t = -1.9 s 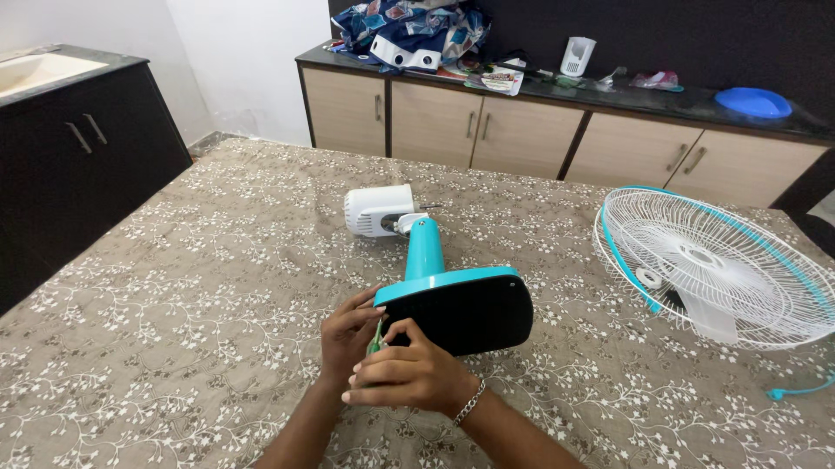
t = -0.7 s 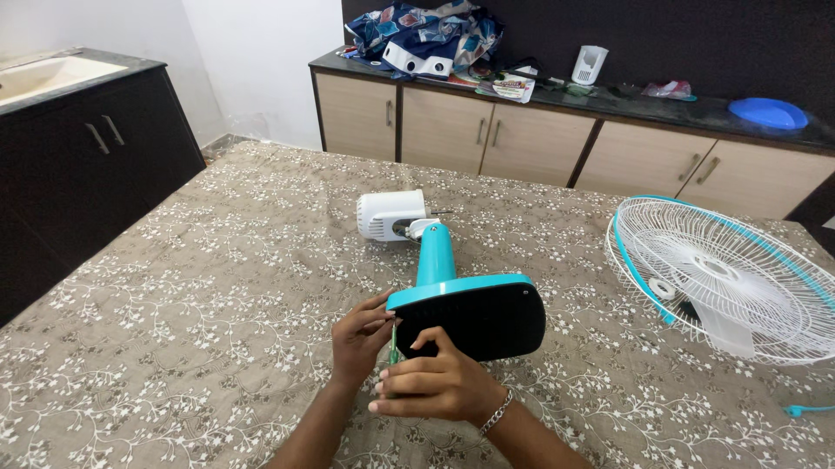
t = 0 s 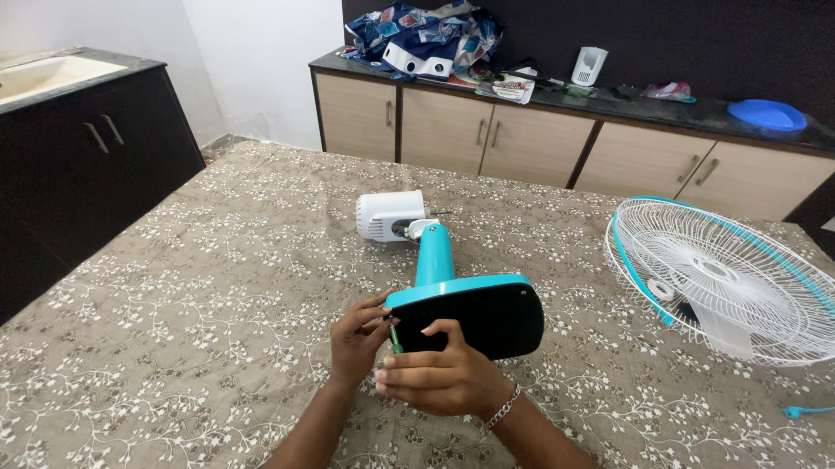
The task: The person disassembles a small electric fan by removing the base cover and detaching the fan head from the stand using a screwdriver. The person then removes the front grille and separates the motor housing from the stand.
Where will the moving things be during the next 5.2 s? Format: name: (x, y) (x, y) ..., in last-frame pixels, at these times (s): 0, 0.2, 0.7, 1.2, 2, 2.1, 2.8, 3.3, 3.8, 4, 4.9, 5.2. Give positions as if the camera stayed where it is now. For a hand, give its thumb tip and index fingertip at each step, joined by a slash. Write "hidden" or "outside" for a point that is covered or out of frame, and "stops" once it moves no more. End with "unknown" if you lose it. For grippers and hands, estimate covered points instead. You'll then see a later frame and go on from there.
right hand: (396, 394)/(385, 394) (388, 395)/(373, 398) (384, 397)/(370, 403) (382, 391)/(367, 394) (377, 390)/(364, 392) (378, 392)/(362, 393) (391, 392)/(379, 392) (389, 386)/(370, 393) (385, 388)/(364, 396) (380, 394)/(360, 400) (389, 377)/(384, 384) (380, 393)/(357, 397)

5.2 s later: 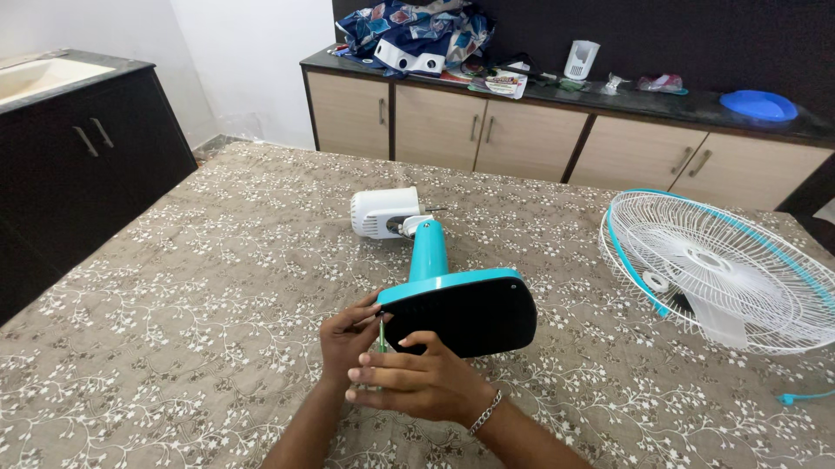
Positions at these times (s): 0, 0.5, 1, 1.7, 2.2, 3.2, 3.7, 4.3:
right hand: (376, 392)/(354, 397) (377, 385)/(360, 385) (378, 387)/(361, 394) (374, 392)/(360, 404) (379, 401)/(361, 405) (380, 395)/(359, 402) (375, 407)/(356, 415) (369, 402)/(358, 408)

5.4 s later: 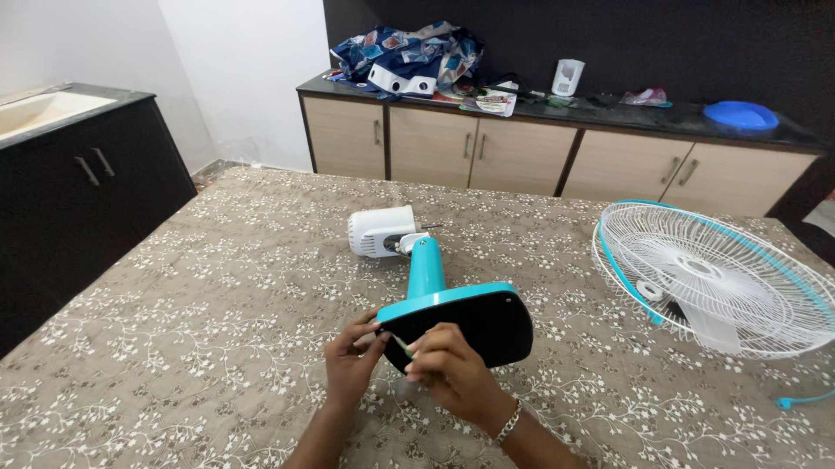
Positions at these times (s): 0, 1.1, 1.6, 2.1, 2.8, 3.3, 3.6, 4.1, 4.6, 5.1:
turquoise fan stand with black base and white motor: (446, 311) (462, 326) (461, 323) (459, 305) (462, 291) (454, 300) (445, 299) (445, 279) (426, 268) (434, 287)
green-handled screwdriver: (408, 350) (605, 370) (598, 357) (597, 363) (556, 333) (506, 349) (501, 350) (534, 315) (565, 315) (552, 334)
small silver screw: hidden hidden hidden hidden hidden hidden hidden hidden (532, 298) (523, 323)
left hand: (383, 337)/(378, 325) (522, 317)/(513, 279) (518, 319)/(513, 279) (502, 290)/(493, 254) (500, 259)/(479, 225) (395, 249)/(392, 238) (356, 313)/(402, 313) (441, 328)/(438, 316) (455, 327)/(448, 308) (459, 335)/(456, 324)
right hand: (412, 375)/(419, 366) (602, 381)/(593, 370) (591, 377)/(586, 368) (587, 380)/(592, 378) (545, 323)/(544, 325) (508, 327)/(504, 326) (503, 324)/(498, 324) (523, 303)/(520, 300) (546, 300)/(541, 294) (533, 320)/(528, 318)

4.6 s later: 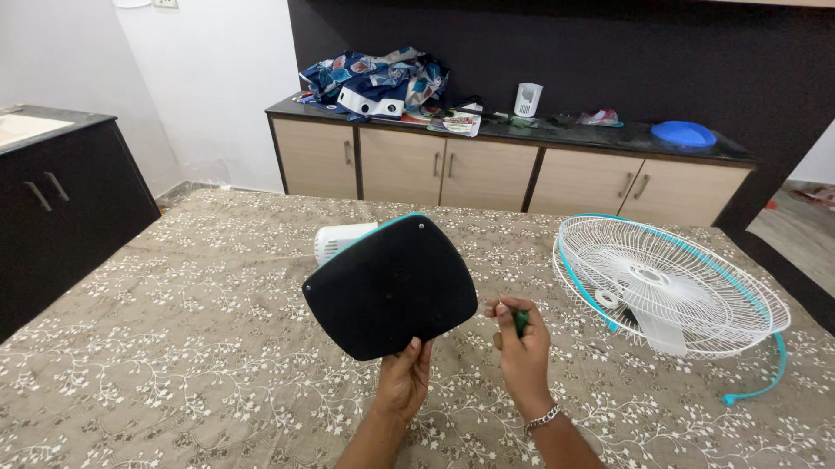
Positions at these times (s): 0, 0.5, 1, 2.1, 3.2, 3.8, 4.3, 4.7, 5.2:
turquoise fan stand with black base and white motor: (389, 281) (397, 300) (400, 301) (404, 300) (385, 296) stops
green-handled screwdriver: (519, 322) (509, 340) (504, 354) (507, 345) (512, 341) (497, 376) (490, 383) stops
small silver screw: (487, 306) (480, 331) (482, 334) (482, 332) (466, 330) stops
left hand: (418, 338)/(412, 321) (422, 346)/(421, 336) (424, 346)/(423, 339) (431, 347)/(429, 337) (427, 349)/(419, 332) stops
right hand: (501, 308)/(498, 302) (491, 328)/(487, 326) (486, 342)/(484, 340) (489, 331)/(486, 332) (522, 329)/(503, 327) (479, 368)/(493, 363) (469, 372)/(482, 368) stops

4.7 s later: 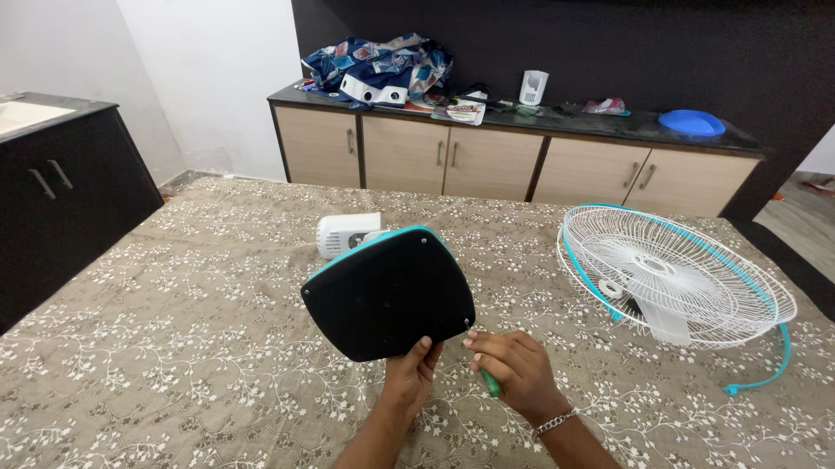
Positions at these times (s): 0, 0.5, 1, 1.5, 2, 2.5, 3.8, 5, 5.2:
green-handled screwdriver: (487, 375) (482, 375) (481, 379) (479, 375) (478, 360) (468, 348) stops
right hand: (467, 362)/(477, 356) (465, 363)/(475, 355) (461, 366)/(471, 356) (462, 366)/(471, 358) (465, 366)/(461, 358) (461, 387)/(450, 381) (459, 389)/(452, 381) (459, 389)/(449, 381) (463, 385)/(457, 373)

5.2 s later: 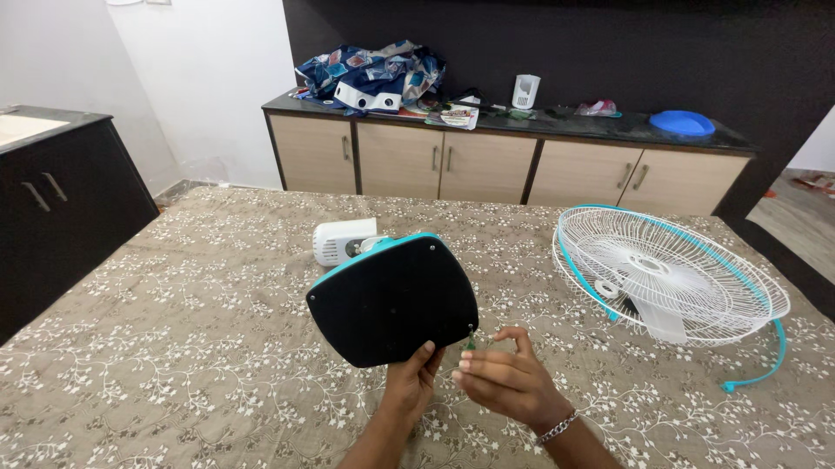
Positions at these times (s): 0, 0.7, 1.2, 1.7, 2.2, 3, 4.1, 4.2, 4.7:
right hand: (462, 389)/(455, 376) (466, 380)/(458, 372) (465, 382)/(464, 373) (472, 379)/(463, 375) (476, 373)/(468, 364) (463, 382)/(455, 379) (469, 382)/(461, 377) (468, 381)/(460, 375) (474, 368)/(468, 363)

